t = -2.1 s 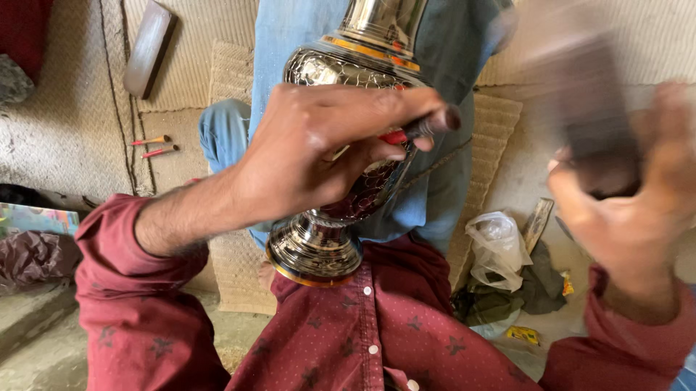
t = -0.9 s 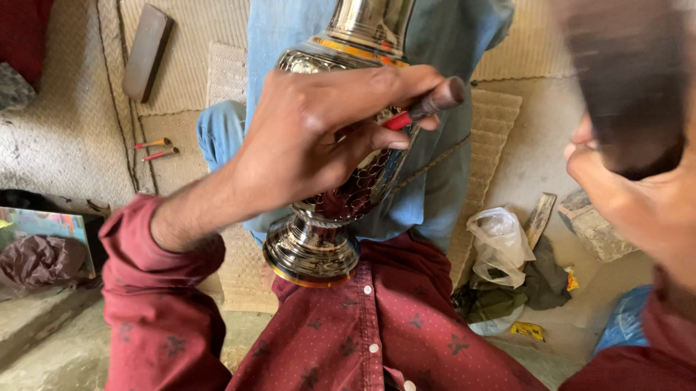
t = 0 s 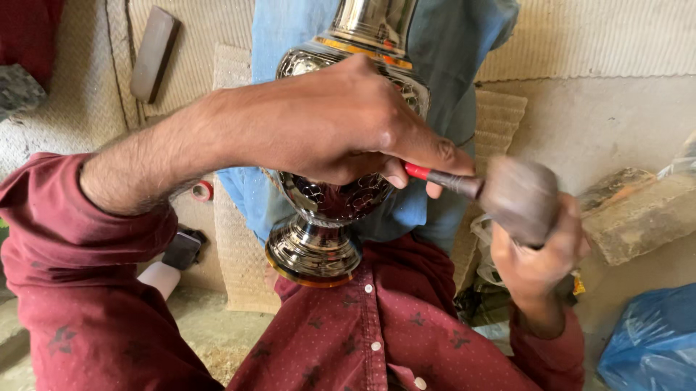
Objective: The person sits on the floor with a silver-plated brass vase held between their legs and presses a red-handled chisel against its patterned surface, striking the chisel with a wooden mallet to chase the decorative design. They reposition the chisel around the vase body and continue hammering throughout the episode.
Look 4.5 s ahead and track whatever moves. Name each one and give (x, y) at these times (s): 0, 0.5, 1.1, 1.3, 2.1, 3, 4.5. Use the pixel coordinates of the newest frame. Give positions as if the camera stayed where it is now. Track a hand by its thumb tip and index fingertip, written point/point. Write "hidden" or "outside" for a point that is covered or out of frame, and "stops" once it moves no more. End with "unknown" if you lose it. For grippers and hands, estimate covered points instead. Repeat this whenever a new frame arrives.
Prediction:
red-handled chisel: (437, 177) (445, 177) (442, 140) (385, 80) (426, 93) (441, 181) (379, 98)
dark wooden mallet: (522, 203) (602, 246) (534, 151) (523, 116) (644, 88) (547, 243) (565, 67)
left hand: (399, 187)/(481, 172) (408, 193)/(490, 182) (412, 155)/(476, 128) (390, 110)/(388, 51) (405, 120)/(426, 59) (396, 183)/(470, 180) (385, 119)/(366, 80)
right hand: (503, 210)/(539, 199) (506, 212)/(586, 218) (527, 189)/(586, 159) (546, 154)/(588, 119) (588, 139)/(595, 120) (479, 210)/(511, 208) (585, 155)/(587, 117)

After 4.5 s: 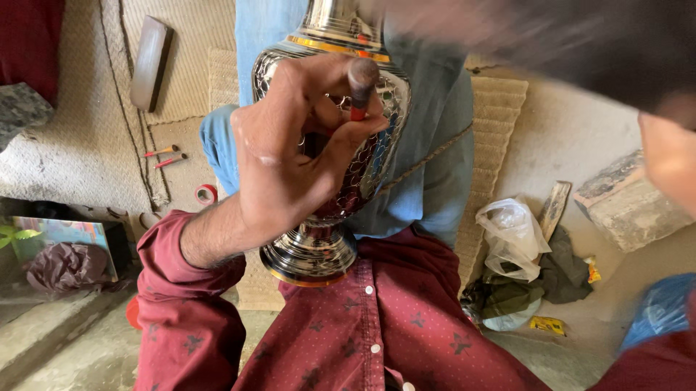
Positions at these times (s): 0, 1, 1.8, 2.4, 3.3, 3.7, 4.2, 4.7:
red-handled chisel: (361, 93) (446, 159) (382, 78) (414, 133) (426, 206) (439, 170) (430, 191) (418, 152)
dark wooden mallet: (565, 46) (600, 189) (544, 172) (600, 196) (532, 239) (536, 220) (535, 234) (620, 155)
left hand: (370, 114)/(345, 76) (411, 178)/(493, 152) (377, 115)/(379, 70) (395, 158)/(435, 106) (392, 206)/(462, 214) (405, 194)/(484, 169) (392, 203)/(469, 196) (393, 163)/(443, 127)
right hand: (591, 137)/(592, 97) (496, 204)/(599, 187) (406, 209)/(460, 161) (481, 222)/(565, 218) (465, 221)/(508, 215) (467, 213)/(528, 214) (482, 211)/(571, 226) (531, 185)/(621, 164)

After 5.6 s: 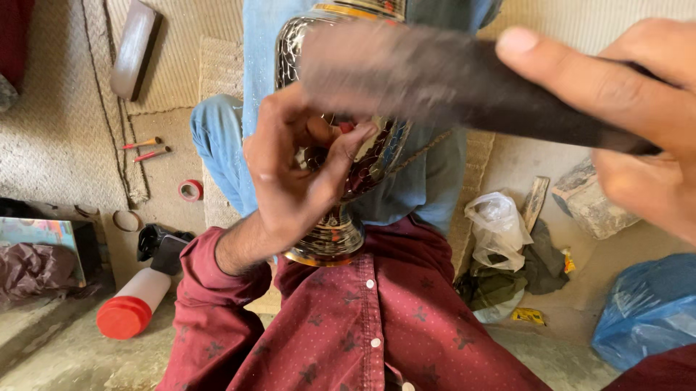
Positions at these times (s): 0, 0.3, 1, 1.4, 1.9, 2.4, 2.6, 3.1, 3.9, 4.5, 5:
red-handled chisel: (347, 125) (407, 114) (433, 165) (436, 183) (430, 191) (412, 121) (373, 105) (336, 136) (426, 122) (352, 97) (330, 107)
dark wooden mallet: (468, 85) (523, 94) (555, 216) (489, 224) (495, 230) (616, 121) (601, 67) (411, 79) (680, 128) (460, 23) (404, 89)
left hand: (360, 123)/(322, 79) (396, 126)/(421, 77) (397, 172)/(474, 159) (409, 194)/(481, 195) (395, 197)/(467, 203) (387, 142)/(426, 91) (373, 120)/(378, 71) (349, 135)/(310, 104) (384, 137)/(446, 88) (358, 119)/(346, 75) (349, 147)/(291, 122)
right hand: (582, 120)/(532, 41) (548, 147)/(593, 93) (483, 208)/(560, 200) (459, 223)/(518, 213) (476, 218)/(492, 220) (530, 184)/(567, 147) (571, 150)/(609, 87) (617, 117)/(519, 56) (572, 150)/(666, 70) (610, 97)/outside (625, 88)/(452, 43)

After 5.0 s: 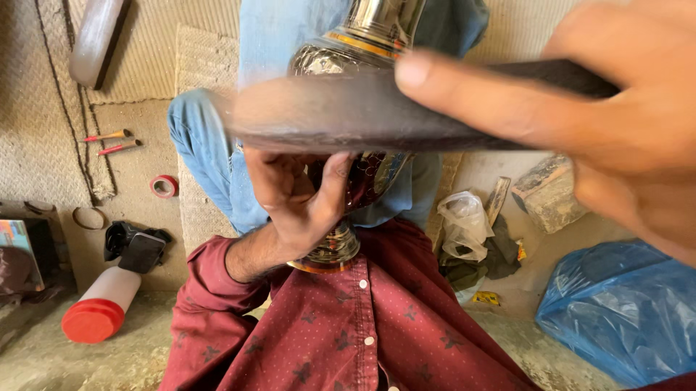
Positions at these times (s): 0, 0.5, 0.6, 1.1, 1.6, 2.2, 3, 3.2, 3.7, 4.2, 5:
red-handled chisel: (330, 121) (309, 126) (309, 129) (345, 115) (423, 140) (431, 128) (414, 120) (380, 103) (332, 124) (350, 121) (382, 116)
dark wooden mallet: (402, 111) (372, 50) (382, 44) (462, 54) (596, 119) (539, 144) (574, 98) (564, 72) (430, 70) (428, 85) (489, 88)
left hand: (341, 154)/(288, 131) (342, 136)/(292, 121) (341, 141)/(290, 122) (360, 135)/(337, 94) (403, 160)/(443, 118) (396, 144)/(461, 112) (397, 132)/(437, 90) (377, 120)/(390, 61) (347, 126)/(309, 108) (336, 139)/(257, 103) (385, 130)/(388, 85)
right hand: (585, 126)/(453, 81) (559, 127)/(455, 81) (546, 128)/(442, 77) (582, 118)/(516, 30) (528, 178)/(615, 137) (510, 194)/(574, 155) (527, 169)/(567, 111) (550, 148)/(559, 67) (551, 87)/(471, 14) (573, 86)/(486, 2) (584, 153)/(580, 110)

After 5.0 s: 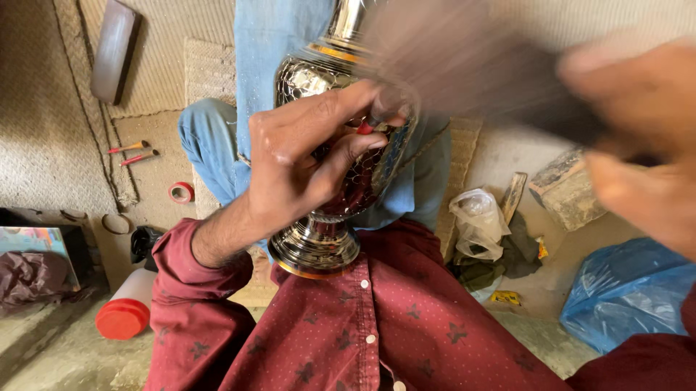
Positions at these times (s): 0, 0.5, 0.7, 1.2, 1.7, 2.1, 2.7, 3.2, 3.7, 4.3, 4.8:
red-handled chisel: (374, 119) (420, 118) (426, 140) (391, 107) (351, 112) (312, 108) (420, 113) (431, 149) (429, 100) (432, 133) (431, 131)
dark wooden mallet: (495, 81) (523, 109) (618, 187) (583, 74) (443, 64) (671, 54) (573, 95) (587, 201) (540, 178) (537, 161) (570, 146)
left hand: (380, 133)/(377, 88) (401, 138)/(436, 95) (393, 156)/(449, 120) (384, 125)/(406, 81) (358, 119)/(341, 80) (347, 118)/(304, 88) (400, 135)/(441, 91) (393, 158)/(465, 139) (398, 120)/(441, 88) (397, 152)/(465, 118) (383, 139)/(460, 112)
right hand: (600, 147)/(594, 101) (549, 157)/(590, 117) (547, 179)/(612, 147) (548, 150)/(569, 73) (544, 110)/(509, 18) (580, 111)/(550, 28) (540, 159)/(617, 71) (507, 190)/(625, 177) (447, 193)/(490, 179) (439, 202)/(498, 176) (480, 183)/(570, 155)

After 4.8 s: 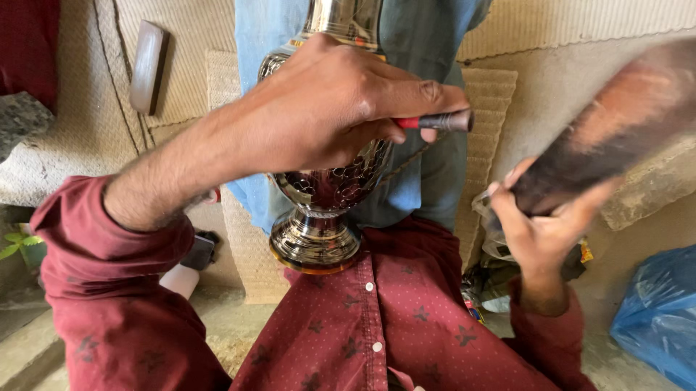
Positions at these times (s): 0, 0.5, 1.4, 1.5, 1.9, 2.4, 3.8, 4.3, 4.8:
red-handled chisel: (430, 122) (415, 100) (352, 63) (325, 78) (287, 114) hidden (430, 123) (432, 119) (314, 70)
dark wooden mallet: (604, 133) (639, 141) (577, 86) (579, 85) (425, 62) (451, 82) (508, 146) (527, 143) (577, 208)
left hand: (382, 133)/(458, 100) (393, 127)/(428, 71) (351, 100)/(345, 36) (348, 104)/(314, 49) (321, 125)/(264, 101) (341, 121)/(331, 104) (404, 141)/(459, 101) (406, 140)/(471, 94) (328, 94)/(330, 50)
right hand: (502, 178)/(601, 142) (563, 148)/(598, 142) (506, 162)/(585, 106) (517, 150)/(617, 85) (561, 112)/(535, 60) (548, 134)/(529, 91) (498, 191)/(569, 150) (505, 197)/(612, 167) (458, 195)/(574, 171)

